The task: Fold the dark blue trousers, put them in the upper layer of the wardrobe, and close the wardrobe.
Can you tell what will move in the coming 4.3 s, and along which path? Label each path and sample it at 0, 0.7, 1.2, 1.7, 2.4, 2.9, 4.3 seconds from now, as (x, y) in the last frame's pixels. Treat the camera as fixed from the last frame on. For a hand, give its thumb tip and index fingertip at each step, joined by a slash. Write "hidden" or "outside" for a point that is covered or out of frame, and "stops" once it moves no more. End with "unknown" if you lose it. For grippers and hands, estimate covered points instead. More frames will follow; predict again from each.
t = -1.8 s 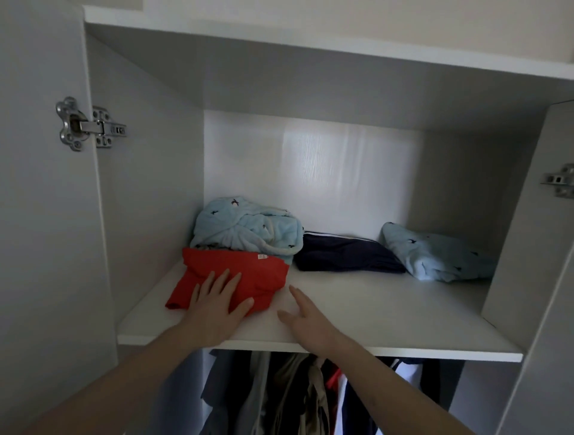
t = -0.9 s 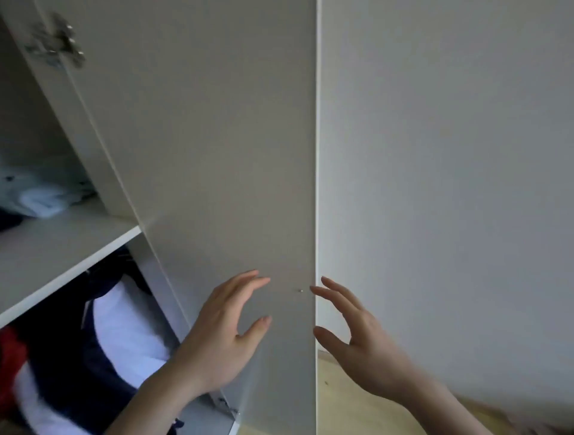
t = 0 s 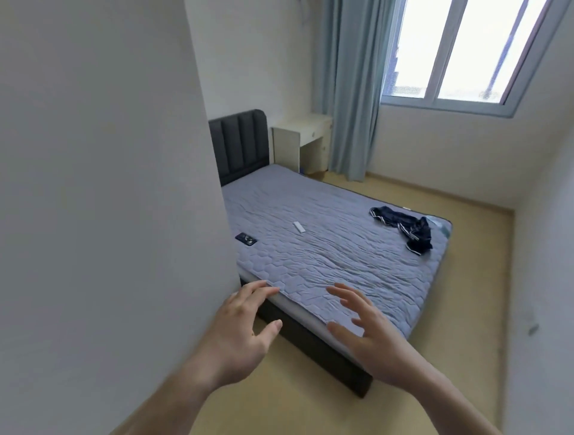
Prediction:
dark blue trousers with white stripes: (406, 227) (406, 227) (406, 227) (406, 227) (406, 227) (406, 227) (415, 202)
left hand: (279, 317)/(280, 285) (402, 231)/(403, 218) (481, 210)/(481, 202) (476, 199)/(471, 193) (455, 182)/(450, 181) (429, 194)/(423, 194) (445, 183)/(428, 180)
right hand: (328, 320)/(325, 286) (456, 241)/(457, 223) (530, 219)/(533, 207) (527, 194)/(522, 186) (490, 183)/(484, 180) (455, 197)/(447, 197) (441, 160)/(437, 156)

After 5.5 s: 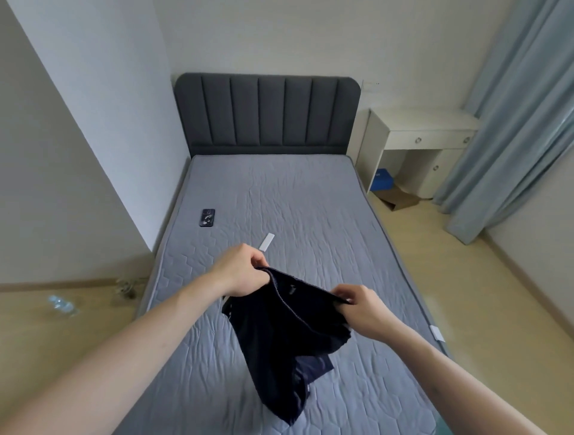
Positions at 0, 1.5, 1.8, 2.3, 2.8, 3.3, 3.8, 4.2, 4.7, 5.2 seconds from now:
dark blue trousers with white stripes: (283, 336) (287, 356) (304, 240) (327, 89) (310, 258) (305, 372) (304, 383) (303, 382) (319, 363) (317, 363)
left hand: (265, 275)/(265, 278) (257, 312)/(243, 319) (265, 164)/(260, 171) outside (275, 261)/(275, 250) (273, 415)/(276, 409) outside outside (345, 428)/(340, 389) (321, 390)/(323, 384)
right hand: (339, 301)/(326, 303) (344, 321)/(349, 335) (365, 179)/(358, 184) outside (369, 258)/(355, 252) (348, 415)/(336, 410) outside (343, 430)/(341, 413) (365, 414)/(362, 402) (348, 382)/(348, 376)

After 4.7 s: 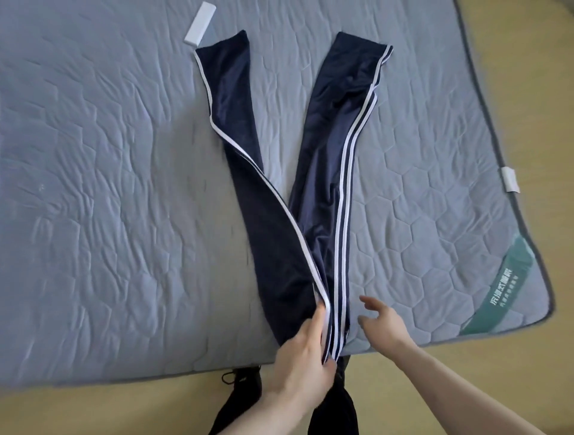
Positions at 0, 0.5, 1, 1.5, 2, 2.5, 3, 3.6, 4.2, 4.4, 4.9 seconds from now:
dark blue trousers with white stripes: (300, 233) (304, 225) (299, 198) (312, 188) (310, 172) (323, 147) (321, 138) (318, 158) (318, 205) (316, 211) (318, 222)
left hand: (329, 356)/(323, 299) (293, 289)/(297, 277) (244, 197)/(229, 184) (274, 162)/(223, 150) (274, 169)/(219, 151) (277, 163)/(215, 148) (278, 169)/(216, 153) (282, 164)/(218, 150) (260, 194)/(229, 176) (265, 255)/(252, 246) (290, 341)/(285, 334)
right hand: (366, 317)/(363, 295) (343, 273)/(344, 260) (317, 216)/(321, 221) (343, 212)/(355, 196) (287, 135)/(286, 114) (356, 117)/(362, 117) (344, 64)/(342, 74) (335, 157)/(342, 163) (348, 232)/(339, 264) (336, 257)/(329, 277) (321, 344)/(320, 347)

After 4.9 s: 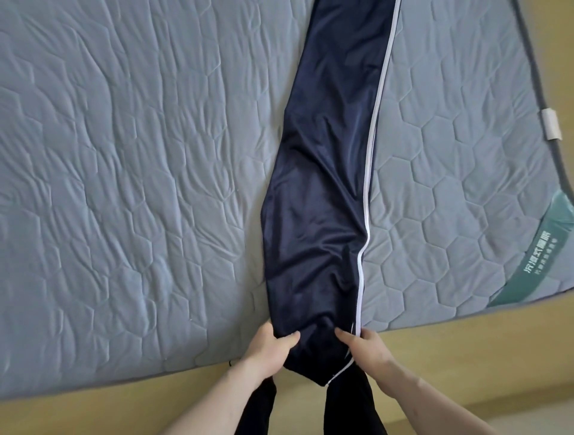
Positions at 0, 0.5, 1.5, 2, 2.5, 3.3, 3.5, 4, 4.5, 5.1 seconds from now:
dark blue trousers with white stripes: (323, 193) (325, 193) (334, 124) (331, 138) (323, 252) (349, 260) (345, 227) (330, 193) (332, 209) (364, 235)
left hand: (300, 333)/(293, 323) (306, 312)/(290, 284) (281, 193)/(246, 179) (286, 224)/(283, 230) (283, 378)/(278, 355) (294, 244)/(300, 254) (290, 150)/(306, 174) (295, 226)/(263, 217) (335, 285)/(320, 285) (347, 184)/(310, 162)
right hand: (336, 333)/(334, 336) (359, 310)/(355, 301) (358, 211)/(390, 200) (352, 236)/(349, 233) (363, 375)/(361, 369) (422, 270)/(421, 294) (426, 189)/(410, 200) (366, 255)/(368, 266) (361, 251)/(365, 256) (405, 257)/(421, 249)

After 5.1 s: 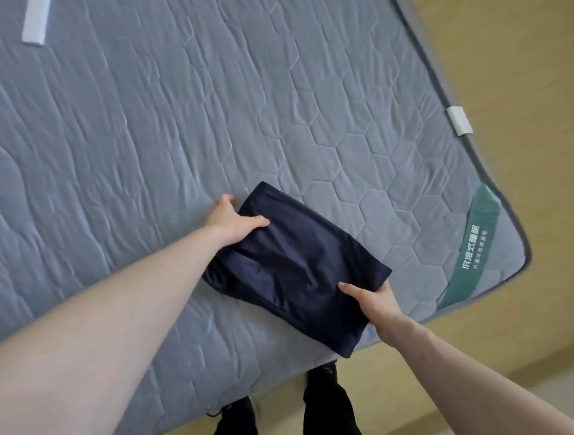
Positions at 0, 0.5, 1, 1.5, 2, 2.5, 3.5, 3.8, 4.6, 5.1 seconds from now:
dark blue trousers with white stripes: (296, 267) (316, 285) outside hidden hidden hidden hidden hidden hidden hidden
left hand: (268, 221)/(233, 202) (272, 268)/(257, 269) outside unknown
right hand: (337, 282)/(356, 268) (360, 289)/(371, 278) (478, 374)/(489, 309) unknown

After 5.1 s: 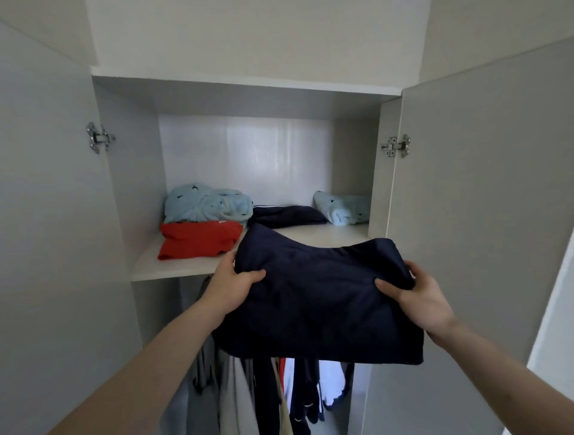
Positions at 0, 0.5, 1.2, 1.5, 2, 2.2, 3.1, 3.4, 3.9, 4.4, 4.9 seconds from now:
dark blue trousers with white stripes: (318, 300) (307, 237) (302, 224) (297, 224) (299, 224) (298, 224) (294, 230) stops
white left wardrobe door: (61, 242) (61, 242) (61, 242) (61, 242) (61, 242) (61, 242) (61, 242) (61, 242) (45, 314) (138, 282) (172, 251)
left hand: (265, 271)/(254, 253) (269, 221)/(263, 211) (298, 238)/(288, 230) (292, 241)/(283, 231) (289, 244)/(275, 232) (288, 245)/(275, 230) (226, 342)/(213, 309) outside/(91, 433) outside (170, 368)/(125, 302) (253, 326)/(238, 254)
right hand: (375, 280)/(387, 264) (342, 224)/(354, 213) (316, 229)/(316, 224) (311, 227)/(311, 222) (310, 228)/(311, 223) (310, 229)/(311, 222) (274, 319)/(274, 295) (215, 418)/(214, 374) (263, 430)/(260, 380) (391, 393)/(395, 349) (524, 312)/outside

